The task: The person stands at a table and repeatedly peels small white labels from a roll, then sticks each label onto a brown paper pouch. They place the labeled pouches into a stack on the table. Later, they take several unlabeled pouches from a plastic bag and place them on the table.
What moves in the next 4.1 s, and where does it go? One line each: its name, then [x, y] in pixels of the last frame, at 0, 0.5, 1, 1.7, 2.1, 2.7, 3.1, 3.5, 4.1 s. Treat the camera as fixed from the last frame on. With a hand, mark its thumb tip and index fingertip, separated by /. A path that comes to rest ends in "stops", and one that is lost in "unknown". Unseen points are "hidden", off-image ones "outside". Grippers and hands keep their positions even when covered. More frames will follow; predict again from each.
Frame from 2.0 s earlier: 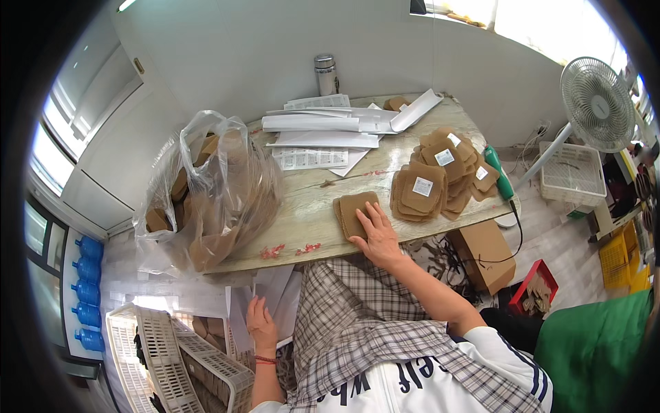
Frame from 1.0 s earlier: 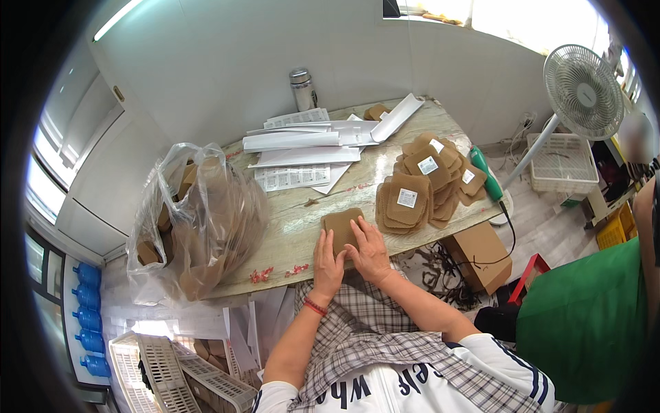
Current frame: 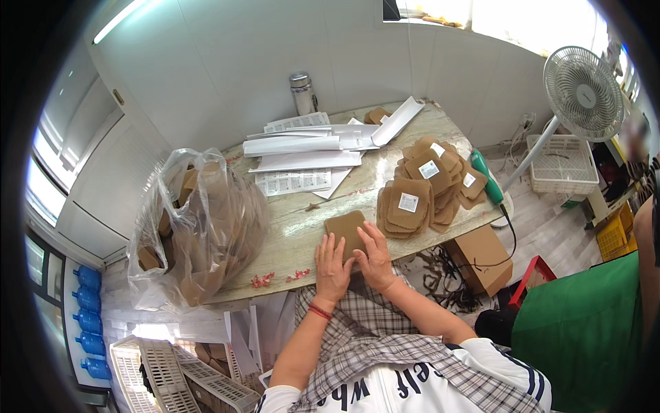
curled white label sheet: [292, 146] [292, 146] [292, 140] [309, 204] [328, 287] [358, 336] [352, 337] [360, 335] [355, 344]
left hand: [352, 259]/[342, 238] [356, 261]/[341, 239] [359, 264]/[343, 240] [299, 273]/[281, 235] [271, 306]/[265, 285] [307, 340]/[313, 325] [312, 342]/[313, 327] [322, 350]/[323, 328] [319, 354]/[320, 333]
right hand: [356, 249]/[361, 228] [345, 151]/[353, 144] [332, 132]/[334, 135] [429, 172]/[424, 177] [442, 248]/[437, 250] [417, 314]/[421, 290] [375, 356]/[359, 351] [380, 320]/[371, 306] [360, 352]/[361, 319]

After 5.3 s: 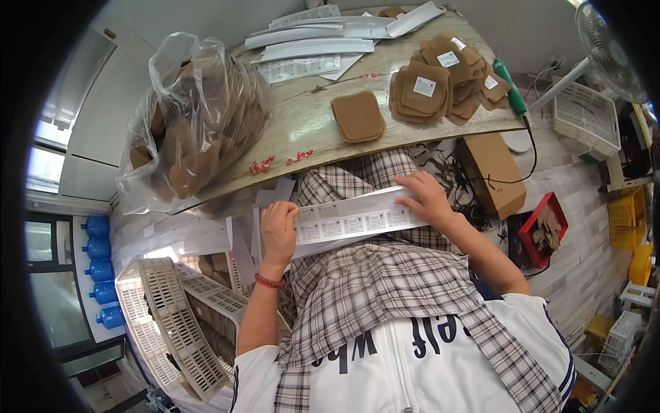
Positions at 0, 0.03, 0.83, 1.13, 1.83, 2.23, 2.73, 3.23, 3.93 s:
curled white label sheet: [357, 219] [357, 219] [376, 214] [377, 213] [379, 206] [380, 206] [384, 209] [388, 191] [388, 191]
small white label: hidden hidden hidden hidden hidden [359, 187] [358, 188] [383, 132] [363, 118]
left hand: [295, 209]/[295, 212] [295, 209]/[295, 212] [341, 197]/[340, 197] [346, 197]/[342, 199] [351, 190]/[346, 192] [350, 186]/[347, 188] [340, 188]/[339, 191] [348, 165]/[347, 164] [353, 154]/[352, 154]
right hand: [398, 199]/[396, 181] [399, 199]/[397, 181] [429, 182]/[433, 181] [416, 170]/[410, 168] [373, 191]/[367, 175] [372, 191]/[367, 181] [370, 193]/[372, 190] [393, 127]/[392, 127] [369, 109]/[371, 109]

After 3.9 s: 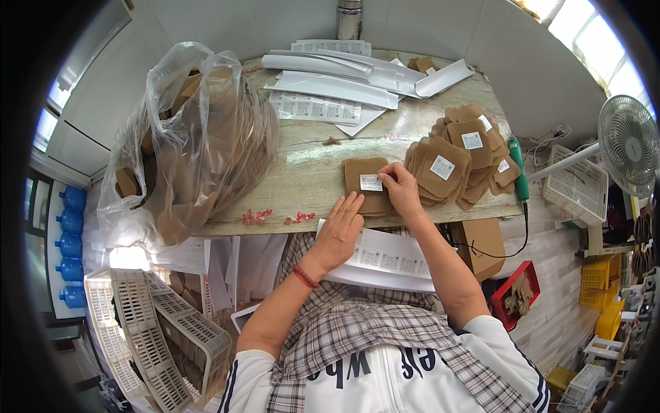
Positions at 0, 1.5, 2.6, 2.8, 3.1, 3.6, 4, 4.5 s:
right hand: [380, 175]/[382, 175] [378, 175]/[380, 174] [378, 176]/[380, 176] [378, 176]/[381, 176] [377, 177]/[380, 175] [384, 170]/[389, 161] [394, 163]/[397, 162] [395, 157]/[399, 157]

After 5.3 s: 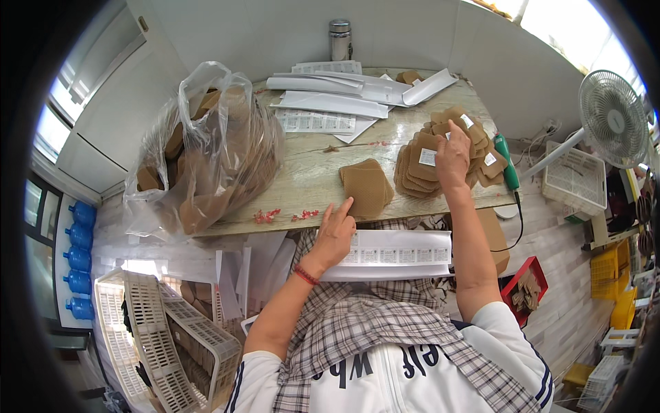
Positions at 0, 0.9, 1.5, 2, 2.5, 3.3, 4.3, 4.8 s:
curled white label sheet: [384, 254] [373, 266] [374, 270] [367, 256] [367, 256] [367, 256] [371, 262] [373, 266]
brown rounded pouch: [363, 190] [363, 190] [363, 190] [363, 190] [363, 190] [363, 190] [339, 188] [400, 165]
small white label: hidden hidden [337, 257] [344, 188] [339, 195] [337, 197] [343, 185] [401, 164]
left hand: [351, 228]/[350, 229] [337, 241]/[335, 242] [323, 249]/[322, 252] [331, 228]/[328, 227] [332, 228]/[331, 227] [333, 228]/[332, 227] [333, 242]/[329, 242] [318, 243]/[318, 243]
right hand: [436, 138]/[444, 127] [350, 252]/[345, 244] [351, 261]/[350, 261] [354, 186]/[354, 187] [348, 191]/[350, 191] [347, 194]/[349, 190] [363, 167]/[366, 164] [342, 243]/[339, 233]

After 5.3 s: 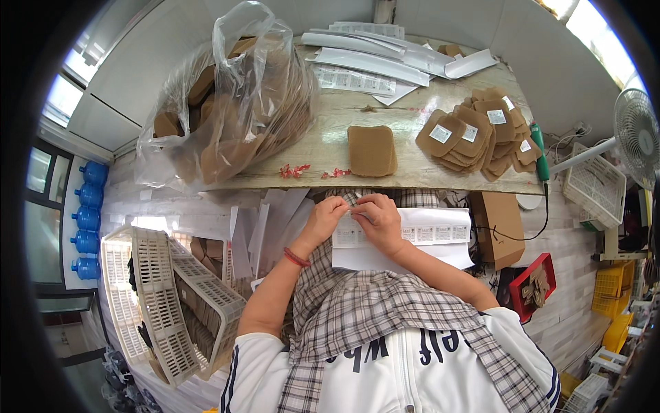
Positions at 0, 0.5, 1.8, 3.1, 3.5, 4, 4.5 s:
curled white label sheet: [400, 237] [402, 232] [403, 224] [403, 224] [403, 224] [397, 233] [391, 230]
brown rounded pouch: [370, 150] [370, 150] [370, 150] [370, 150] [370, 148] [380, 142] [441, 138]
small white label: hidden [350, 224] [372, 151] [371, 151] [370, 149] [382, 140] [442, 139]
left hand: [345, 206]/[344, 210] [352, 213]/[349, 211] [362, 190]/[361, 192] [363, 189]/[362, 189] [363, 190]/[362, 191] [354, 210]/[352, 210] [339, 208]/[338, 208]
right hand: [356, 216]/[357, 211] [358, 235]/[359, 232] [381, 146]/[383, 145] [384, 143]/[389, 132] [385, 138]/[389, 137] [407, 131]/[410, 131] [404, 226]/[403, 189]

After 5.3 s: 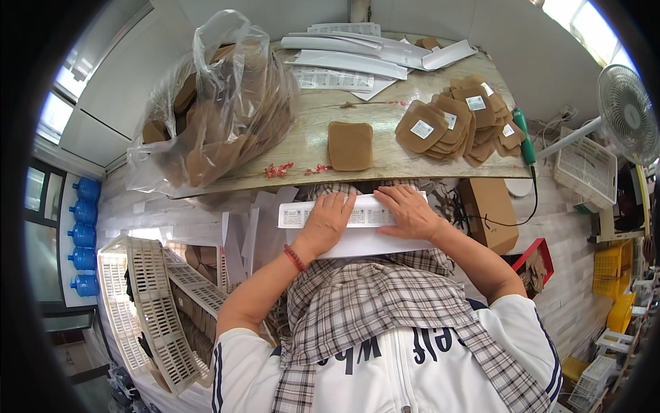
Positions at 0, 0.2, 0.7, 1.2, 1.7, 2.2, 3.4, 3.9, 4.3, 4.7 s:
curled white label sheet: [359, 222] [355, 226] [353, 234] [331, 237] [331, 231] [329, 230] stops
left hand: [343, 216]/[353, 194] [341, 211]/[347, 192] [332, 221]/[323, 215] [352, 203]/[352, 202] [356, 202]/[354, 201] [355, 201]/[354, 201] [362, 200]/[361, 201] stops
right hand: [384, 227]/[379, 193] [382, 221]/[386, 198] [383, 210]/[392, 200] [372, 205]/[378, 200] [389, 195]/[388, 189] [388, 198]/[387, 189] [383, 205]/[375, 197] [385, 199]/[384, 189] [389, 205]/[387, 198] [389, 206]/[384, 197]

